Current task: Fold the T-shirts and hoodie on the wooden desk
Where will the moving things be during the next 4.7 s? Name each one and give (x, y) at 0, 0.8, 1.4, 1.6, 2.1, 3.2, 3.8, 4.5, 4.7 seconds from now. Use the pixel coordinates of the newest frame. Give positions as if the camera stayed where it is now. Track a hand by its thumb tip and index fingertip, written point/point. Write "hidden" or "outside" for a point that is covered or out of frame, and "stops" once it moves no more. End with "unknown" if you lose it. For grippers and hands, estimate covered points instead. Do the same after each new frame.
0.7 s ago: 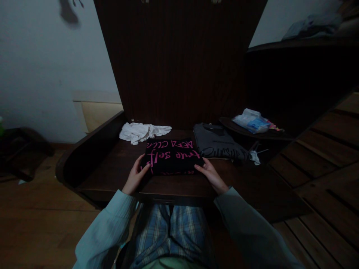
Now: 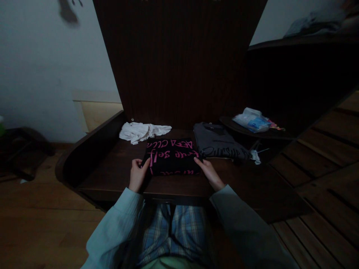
black T-shirt with pink lettering: (172, 157) (172, 157) (172, 158) (171, 158) (171, 158) (163, 177) stops
left hand: (149, 160)/(142, 162) (146, 164)/(150, 156) (147, 163)/(146, 156) (140, 160)/(141, 157) (145, 167)/(148, 161) (141, 151)/(141, 147) (133, 153)/(135, 150) stops
right hand: (194, 159)/(191, 160) (193, 159)/(194, 158) (194, 160)/(192, 155) (194, 159)/(193, 154) (193, 163)/(192, 155) (177, 223)/(170, 210) (178, 159)/(182, 163) (181, 157)/(184, 161) (181, 159)/(185, 162)

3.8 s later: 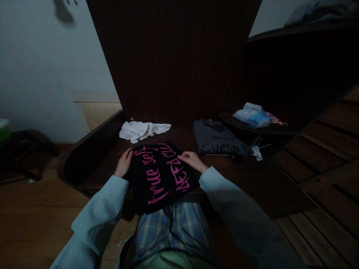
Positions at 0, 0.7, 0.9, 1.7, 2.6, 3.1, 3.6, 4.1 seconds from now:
black T-shirt with pink lettering: (162, 175) (162, 174) (162, 174) (162, 174) (163, 174) (165, 175) (164, 169) (165, 166)
left hand: (132, 151)/(134, 148) (134, 152)/(135, 151) (134, 152)/(136, 151) (137, 152)/(135, 149) (139, 154)/(137, 151) (141, 157)/(135, 157) (140, 159)/(133, 166) (138, 183)/(144, 165)
right hand: (177, 157)/(181, 160) (179, 155)/(182, 158) (179, 156)/(183, 159) (178, 159)/(175, 151) (180, 162)/(180, 155) (194, 167)/(195, 163) (192, 164)/(196, 158) (182, 199)/(177, 172)

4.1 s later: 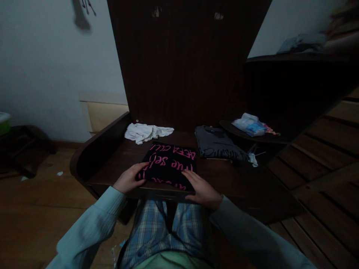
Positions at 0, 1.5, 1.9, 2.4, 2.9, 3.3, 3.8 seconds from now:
black T-shirt with pink lettering: (171, 166) (174, 157) (170, 160) (161, 165) (163, 165) (167, 171) (169, 173)
left hand: (145, 181)/(150, 164) (151, 135)/(155, 140) (151, 151)/(150, 153) (192, 195)/(193, 201) (144, 148)/(140, 148) (153, 164)/(151, 163) (151, 165)/(150, 150)
right hand: (186, 198)/(182, 172) (195, 134)/(192, 136) (187, 160)/(186, 155) (161, 141)/(155, 137) (187, 170)/(191, 177) (189, 164)/(191, 159) (189, 171)/(186, 162)

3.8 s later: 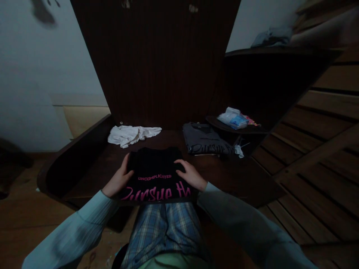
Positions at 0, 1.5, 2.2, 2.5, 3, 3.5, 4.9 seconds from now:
black T-shirt with pink lettering: (156, 176) (205, 136) stops
white T-shirt: (131, 134) (132, 133) (146, 142) (153, 146) (163, 158) (156, 167) (157, 169)
left hand: (136, 170)/(134, 154) (136, 141)/(131, 133) (155, 150)/(154, 152) (142, 141)/(147, 143) (147, 148)/(145, 139) (144, 143)/(146, 145) (147, 146)/(147, 143)
right hand: (177, 171)/(173, 162) (208, 130)/(208, 130) (160, 153)/(159, 143) (162, 150)/(160, 150) (169, 142)/(167, 148) (162, 154)/(163, 150) (163, 156)/(161, 151)

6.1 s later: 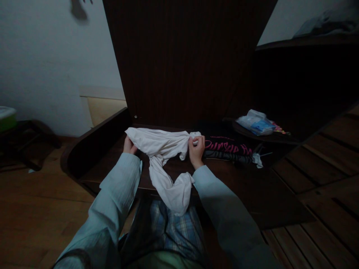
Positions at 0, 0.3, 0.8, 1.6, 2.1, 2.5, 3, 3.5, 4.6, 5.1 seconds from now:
white T-shirt: (161, 157) (161, 169) (164, 173) (161, 171) (161, 173) (162, 173) (164, 174) (173, 174) (169, 183) (164, 183)
left hand: (132, 129)/(136, 131) (135, 129)/(136, 137) (157, 150)/(154, 146) (137, 150)/(135, 154) (146, 150)/(142, 157) (139, 145)/(137, 155) (153, 163)/(146, 157) (129, 153)/(126, 153) (125, 135)/(129, 136) (143, 151)/(142, 145)
right hand: (193, 138)/(193, 142) (184, 144)/(182, 143) (180, 151)/(180, 147) (201, 160)/(195, 148) (187, 161)/(186, 155) (195, 154)/(193, 155) (193, 158)/(196, 157) (227, 164)/(232, 163) (211, 141)/(207, 139) (171, 159)/(170, 147)

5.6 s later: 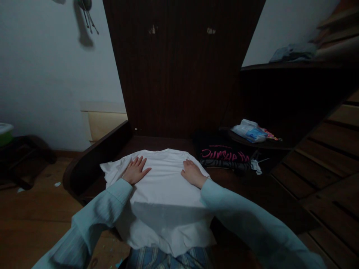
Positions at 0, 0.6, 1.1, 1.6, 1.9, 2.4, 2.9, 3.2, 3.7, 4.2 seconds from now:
left hand: (150, 169)/(146, 159) (155, 170)/(157, 162) (124, 157)/(123, 155) (138, 155)/(138, 155) (123, 153)/(122, 154) (127, 154)/(123, 155) (138, 174)/(139, 167) (123, 175)/(124, 174) (134, 156)/(133, 156) (141, 150)/(142, 152)
right hand: (182, 170)/(182, 164) (156, 164)/(154, 160) (169, 156)/(170, 152) (169, 156)/(169, 153) (169, 156)/(169, 153) (170, 156)/(169, 153) (169, 156)/(169, 153) (167, 158)/(167, 153) (157, 165)/(155, 158) (152, 168)/(149, 166)

